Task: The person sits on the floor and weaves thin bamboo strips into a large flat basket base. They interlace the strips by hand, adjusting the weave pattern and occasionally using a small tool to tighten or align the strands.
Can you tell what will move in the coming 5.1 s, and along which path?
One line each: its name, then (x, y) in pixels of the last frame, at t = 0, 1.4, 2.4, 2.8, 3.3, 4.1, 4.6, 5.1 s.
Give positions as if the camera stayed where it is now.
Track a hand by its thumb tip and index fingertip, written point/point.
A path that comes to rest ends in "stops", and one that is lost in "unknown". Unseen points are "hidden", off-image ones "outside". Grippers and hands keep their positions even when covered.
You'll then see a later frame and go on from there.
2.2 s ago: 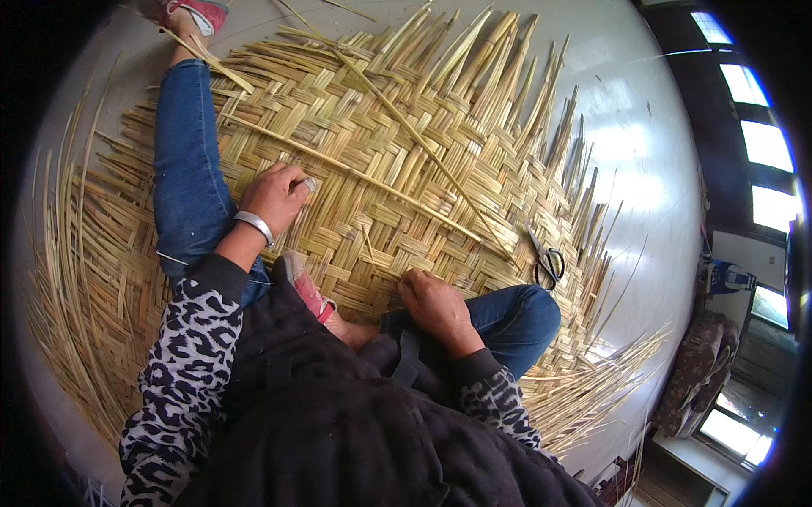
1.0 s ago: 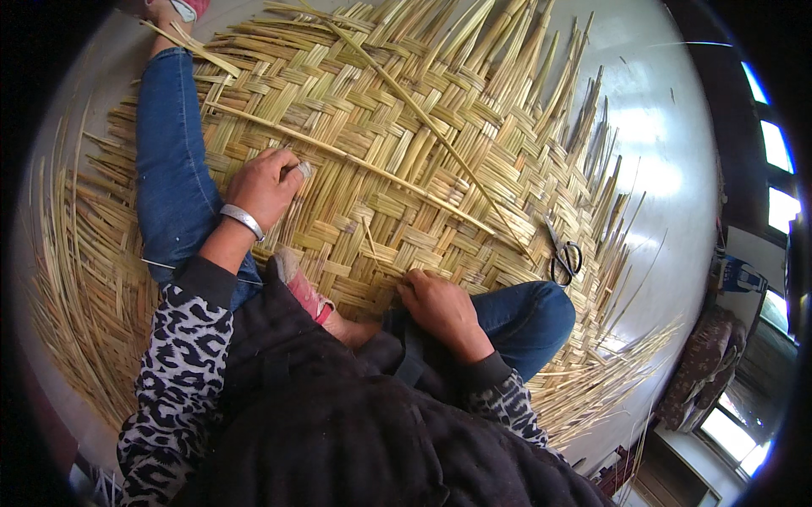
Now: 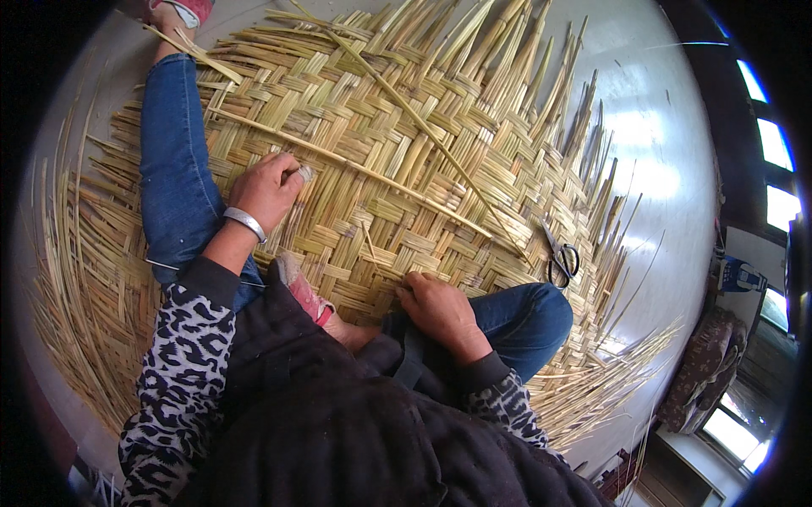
right hand: (400, 292)/(412, 287) (397, 298)/(410, 293) (393, 305)/(402, 297) (391, 310)/(398, 299) (387, 315)/(394, 301) (386, 317)/(391, 301) stops

